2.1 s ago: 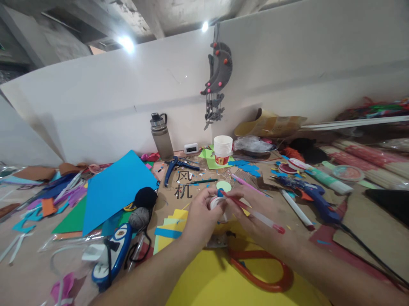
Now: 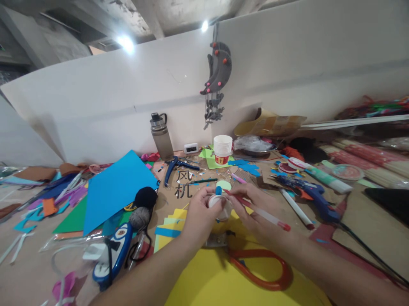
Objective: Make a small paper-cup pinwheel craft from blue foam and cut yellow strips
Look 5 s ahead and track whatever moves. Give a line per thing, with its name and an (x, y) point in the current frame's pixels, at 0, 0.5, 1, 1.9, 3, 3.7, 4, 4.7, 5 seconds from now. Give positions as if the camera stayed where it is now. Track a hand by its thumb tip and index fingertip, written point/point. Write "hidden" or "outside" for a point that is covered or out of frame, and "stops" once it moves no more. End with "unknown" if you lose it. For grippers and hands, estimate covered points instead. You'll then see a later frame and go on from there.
small white paper cup with blue tabs: (219, 206) (218, 203) (212, 189) (222, 191) stops
red gel pen: (259, 212) (260, 207) (253, 199) (250, 203) (252, 202) (246, 202) stops
left hand: (227, 197)/(222, 193) (221, 196)/(219, 189) (209, 183)/(214, 181) (223, 199)/(223, 182) (223, 197)/(219, 179) (228, 198)/(227, 181) (228, 196)/(228, 180) (227, 198)/(226, 181) (222, 193)/(218, 176)
right hand: (231, 196)/(229, 195) (236, 192)/(229, 188) (233, 191)/(229, 182) (227, 199)/(226, 179) (230, 198)/(229, 177) (227, 198)/(227, 178) stops

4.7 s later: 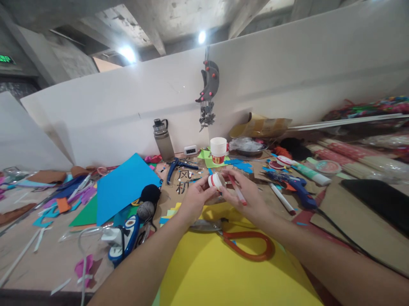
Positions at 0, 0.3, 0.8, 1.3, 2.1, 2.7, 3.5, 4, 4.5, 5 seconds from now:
small white paper cup with blue tabs: (217, 181) (215, 181) (217, 182) (217, 184) (218, 187) (216, 187) (208, 180) (209, 183) (212, 185) (214, 187)
red gel pen: (238, 190) (237, 189) (237, 188) (233, 192) (233, 196) (230, 200) (236, 191) (237, 193) (238, 192) (240, 193)
left hand: (219, 188)/(220, 175) (215, 184)/(213, 171) (217, 187)/(217, 174) (217, 184)/(219, 176) (217, 186)/(220, 179) (215, 187)/(216, 179) (206, 178)/(207, 172) (210, 181)/(210, 174) (215, 183)/(210, 177) (214, 184)/(214, 178)
right hand: (222, 188)/(222, 173) (220, 188)/(219, 173) (221, 188)/(219, 173) (222, 191)/(216, 176) (226, 195)/(215, 177) (227, 194)/(213, 176) (221, 187)/(218, 174) (220, 186)/(216, 177) (220, 186)/(220, 180) (221, 186)/(219, 179)

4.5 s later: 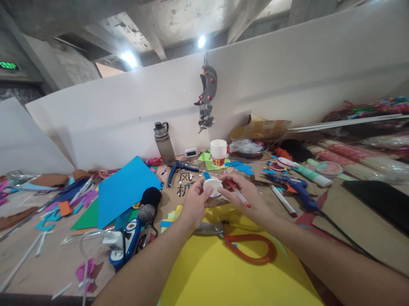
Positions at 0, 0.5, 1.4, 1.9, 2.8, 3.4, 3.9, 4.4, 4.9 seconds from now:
red gel pen: (238, 194) (240, 195) (242, 192) (240, 186) (240, 191) (238, 191) (236, 194) (237, 199) (238, 200)
left hand: (216, 186)/(210, 179) (214, 186)/(215, 180) (220, 195)/(218, 181) (204, 178)/(211, 177) (209, 186)/(212, 183) (204, 184)/(210, 183) (207, 185)/(210, 185) (213, 191)/(207, 185) (210, 191)/(208, 186)
right hand: (221, 188)/(220, 182) (221, 188)/(219, 182) (222, 186)/(220, 184) (226, 179)/(221, 178) (220, 187)/(218, 185) (220, 186)/(217, 187) (217, 191)/(218, 192) (218, 195)/(215, 192) (218, 196)/(213, 192)

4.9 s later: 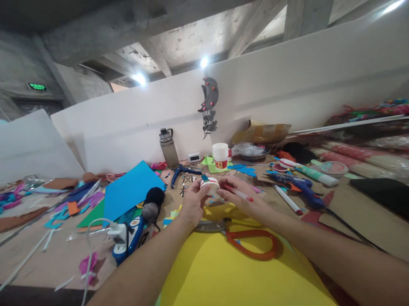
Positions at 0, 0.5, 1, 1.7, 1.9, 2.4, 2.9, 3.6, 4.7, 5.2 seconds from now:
left hand: (210, 185)/(209, 181) (209, 183)/(209, 181) (202, 179)/(204, 181) (198, 179)/(208, 180) (203, 184)/(209, 179) (204, 180)/(211, 180) (206, 182)/(214, 182) (211, 183)/(212, 176) (218, 190)/(217, 178) (219, 191)/(214, 177)
right hand: (218, 190)/(214, 186) (217, 189)/(214, 188) (217, 187)/(216, 187) (220, 186)/(218, 186) (221, 187)/(218, 186) (220, 186)/(219, 184) (221, 186)/(219, 184) (222, 185)/(219, 179) stops

